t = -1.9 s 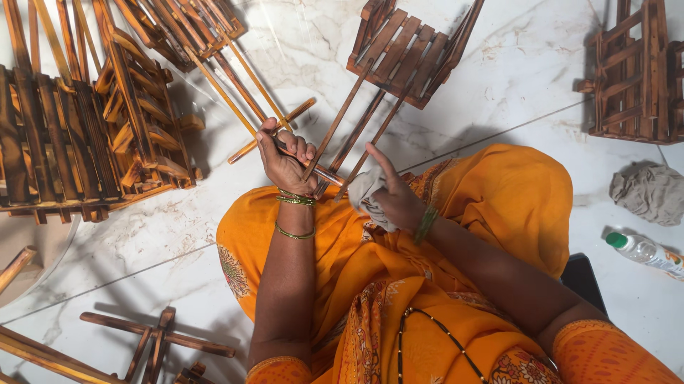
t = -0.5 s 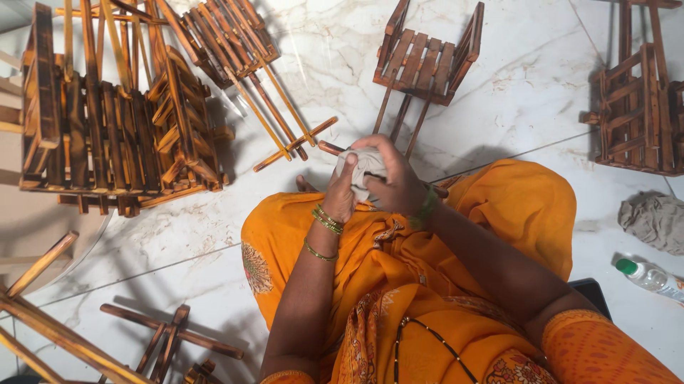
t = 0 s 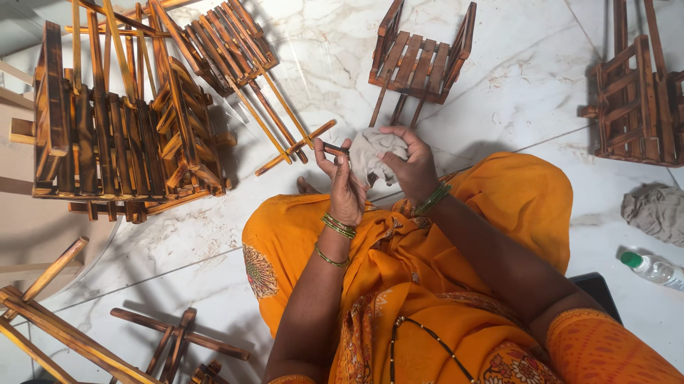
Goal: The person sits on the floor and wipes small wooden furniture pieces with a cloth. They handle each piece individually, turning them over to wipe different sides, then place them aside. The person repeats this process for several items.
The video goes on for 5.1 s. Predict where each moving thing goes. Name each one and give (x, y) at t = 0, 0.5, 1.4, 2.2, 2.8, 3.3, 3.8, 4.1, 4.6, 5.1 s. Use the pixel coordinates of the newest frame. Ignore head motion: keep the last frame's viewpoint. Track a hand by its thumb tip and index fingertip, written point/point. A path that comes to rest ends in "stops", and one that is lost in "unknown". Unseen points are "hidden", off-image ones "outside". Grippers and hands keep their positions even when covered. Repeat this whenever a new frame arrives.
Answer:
dark brown miniature wooden cart: (409, 81) (409, 82) (413, 75) (409, 81) (411, 82) (411, 87) (416, 93) (418, 97) (420, 105) (419, 110)
light grey wiping cloth: (375, 156) (359, 166) (280, 135) (314, 130) (318, 134) (323, 153) (328, 143) (334, 152) (358, 167) (344, 174)
left hand: (339, 155)/(320, 136) (342, 153)/(355, 145) (291, 120)/(274, 128) (339, 116)/(323, 117) (340, 119)/(330, 123) (340, 142)/(333, 137) (345, 147)/(342, 142) (323, 136)/(333, 135) (366, 175)/(361, 167) (332, 152)/(344, 162)
right hand: (382, 157)/(381, 133) (369, 170)/(371, 140) (393, 152)/(377, 117) (558, 244)/(564, 206) (552, 255)/(566, 228) (409, 195)/(411, 169) (392, 190)/(390, 172) (392, 193)/(391, 173) (396, 210)/(387, 185) (406, 224)/(394, 202)

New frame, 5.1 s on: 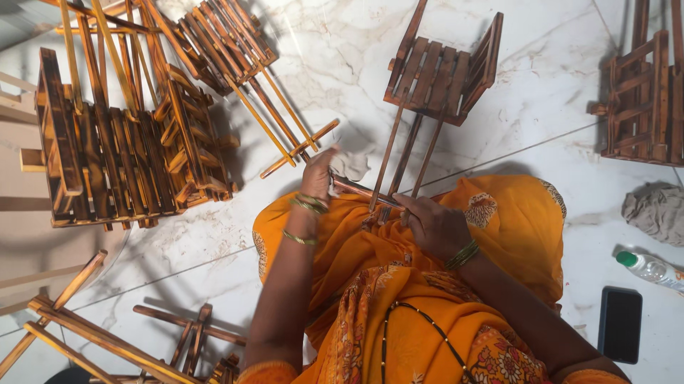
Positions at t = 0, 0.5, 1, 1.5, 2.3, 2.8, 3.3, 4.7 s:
dark brown miniature wooden cart: (423, 102) (420, 103) (430, 100) (427, 95) (424, 104) (427, 110) (417, 114) (442, 126)
light grey wiping cloth: (347, 165) (348, 180) (354, 194) (349, 171) (338, 175) (336, 178) (323, 196) (407, 126)
left hand: (335, 144)/(347, 153) (318, 164)/(344, 163) (326, 161)/(361, 168) (318, 172)/(347, 154) (344, 177)/(346, 162) (323, 185)/(333, 171) (311, 180)/(322, 163) (339, 181)/(335, 170)
right hand: (409, 217)/(397, 196) (386, 232)/(399, 197) (365, 200)/(344, 175) (357, 180)/(349, 165) (353, 187)/(345, 164) (341, 170)/(348, 154) (333, 207)/(327, 194) (406, 131)/(408, 128)

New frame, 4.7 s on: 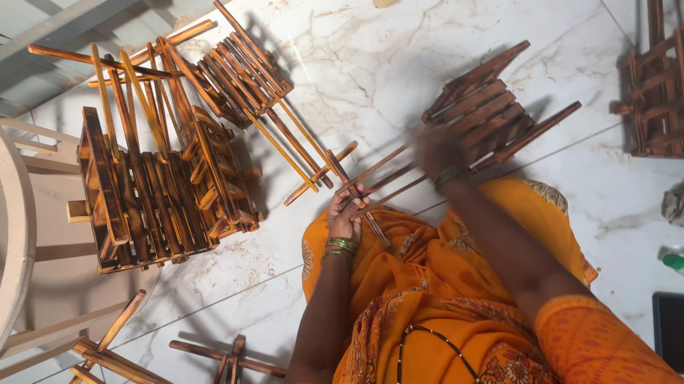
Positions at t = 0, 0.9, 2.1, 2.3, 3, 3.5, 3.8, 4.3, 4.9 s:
dark brown miniature wooden cart: (457, 137) (452, 135) (433, 130) (429, 133) (431, 132) (433, 128) (431, 131) (432, 130) (428, 126)
light grey wiping cloth: (421, 139) (388, 143) (416, 154) (378, 169) (368, 175) (420, 147) (341, 193) (386, 162) (409, 158)
left hand: (358, 199)/(353, 188) (355, 199)/(351, 184) (317, 190)/(326, 188) (317, 190)/(325, 186) (320, 190)/(330, 188) (321, 188)/(331, 187) (321, 190)/(332, 188) (322, 188)/(332, 188) (304, 191)/(327, 182)
right hand: (421, 144)/(422, 141) (396, 147)/(380, 130) (420, 169)/(409, 145) (386, 187)/(375, 167) (379, 194)/(362, 169) (420, 172)/(414, 139) (353, 210)/(336, 182) (393, 175)/(387, 166) (426, 166)/(406, 142)

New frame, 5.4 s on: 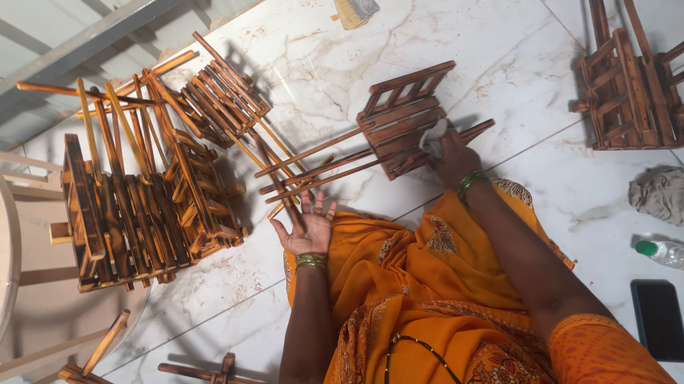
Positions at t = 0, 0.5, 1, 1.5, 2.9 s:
dark brown miniature wooden cart: (387, 144) (383, 147) (381, 149) (371, 153) (375, 153)
light grey wiping cloth: (434, 139) (465, 128) (449, 130) (385, 164) (467, 146)
left hand: (269, 221)/(288, 191) (293, 212)/(283, 194) (298, 208)/(286, 190) (307, 206)/(284, 190) (312, 200)/(290, 189)
right hand: (432, 162)/(439, 133) (461, 156)/(468, 124) (457, 161)/(445, 124) (412, 185)/(382, 161) (476, 139)/(471, 117)

